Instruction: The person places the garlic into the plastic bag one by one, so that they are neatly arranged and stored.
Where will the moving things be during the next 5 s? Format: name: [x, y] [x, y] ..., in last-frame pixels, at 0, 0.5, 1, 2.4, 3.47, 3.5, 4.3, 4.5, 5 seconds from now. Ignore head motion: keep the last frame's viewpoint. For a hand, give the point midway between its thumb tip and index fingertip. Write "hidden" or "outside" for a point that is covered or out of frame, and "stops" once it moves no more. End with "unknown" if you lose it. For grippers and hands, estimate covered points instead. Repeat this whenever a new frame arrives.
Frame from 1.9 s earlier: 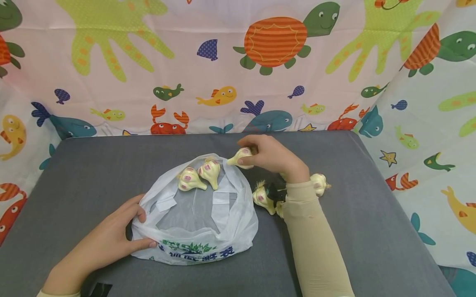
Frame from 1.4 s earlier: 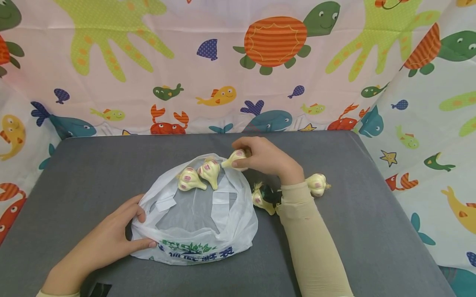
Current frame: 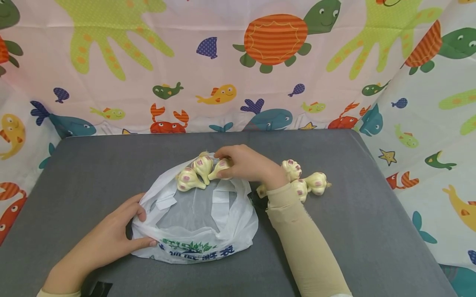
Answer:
right hand: [218, 166] [214, 170] [211, 171] [215, 167] [239, 150] [240, 150] [251, 149] [257, 150] [273, 153]

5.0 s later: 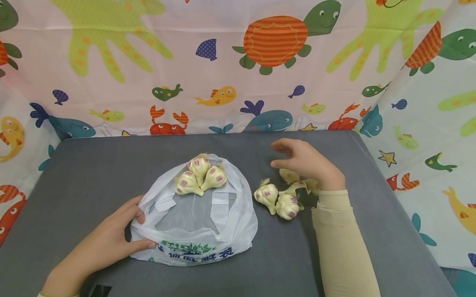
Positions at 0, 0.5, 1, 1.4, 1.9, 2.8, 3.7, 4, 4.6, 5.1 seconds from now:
white garlic bulb with purple marks: [289, 174] [289, 174] [289, 174] [289, 172] [288, 173] [285, 168] [275, 165] [270, 167] [265, 169] [263, 168]
right hand: [273, 155] [281, 159] [284, 164] [285, 165] [284, 165] [283, 160] [273, 157] [267, 159] [262, 162] [261, 161]

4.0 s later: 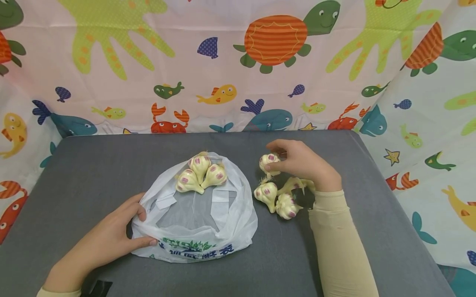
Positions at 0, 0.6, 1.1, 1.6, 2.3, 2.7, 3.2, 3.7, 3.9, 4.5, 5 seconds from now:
white garlic bulb with purple marks: [270, 164] [264, 166] [263, 165] [260, 165] [249, 170] [241, 174] [234, 179] [230, 182] [228, 184] [223, 190] [223, 192]
right hand: [267, 158] [262, 160] [261, 159] [258, 159] [246, 164] [239, 169] [231, 174] [227, 178] [224, 181] [219, 185] [218, 185]

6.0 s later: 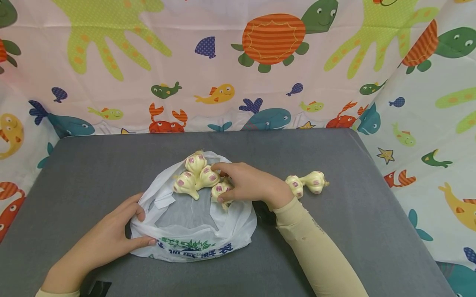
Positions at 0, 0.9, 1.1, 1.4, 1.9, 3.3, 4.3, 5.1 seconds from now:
right hand: [216, 185] [221, 183] [223, 182] [226, 180] [235, 177] [244, 176] [255, 184] [255, 185]

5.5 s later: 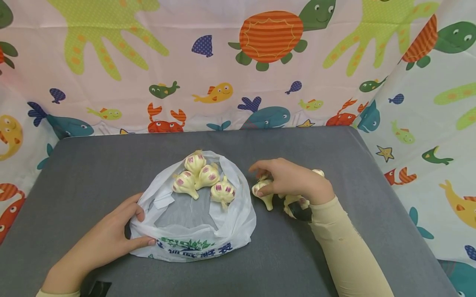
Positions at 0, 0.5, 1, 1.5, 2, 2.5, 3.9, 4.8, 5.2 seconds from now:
white garlic bulb with purple marks: [263, 191] [263, 190] [262, 189] [261, 186] [261, 180] [255, 174] [228, 180] [222, 185] [221, 186]
right hand: [254, 183] [254, 182] [255, 180] [254, 179] [254, 172] [249, 167] [224, 172] [218, 177] [217, 179]

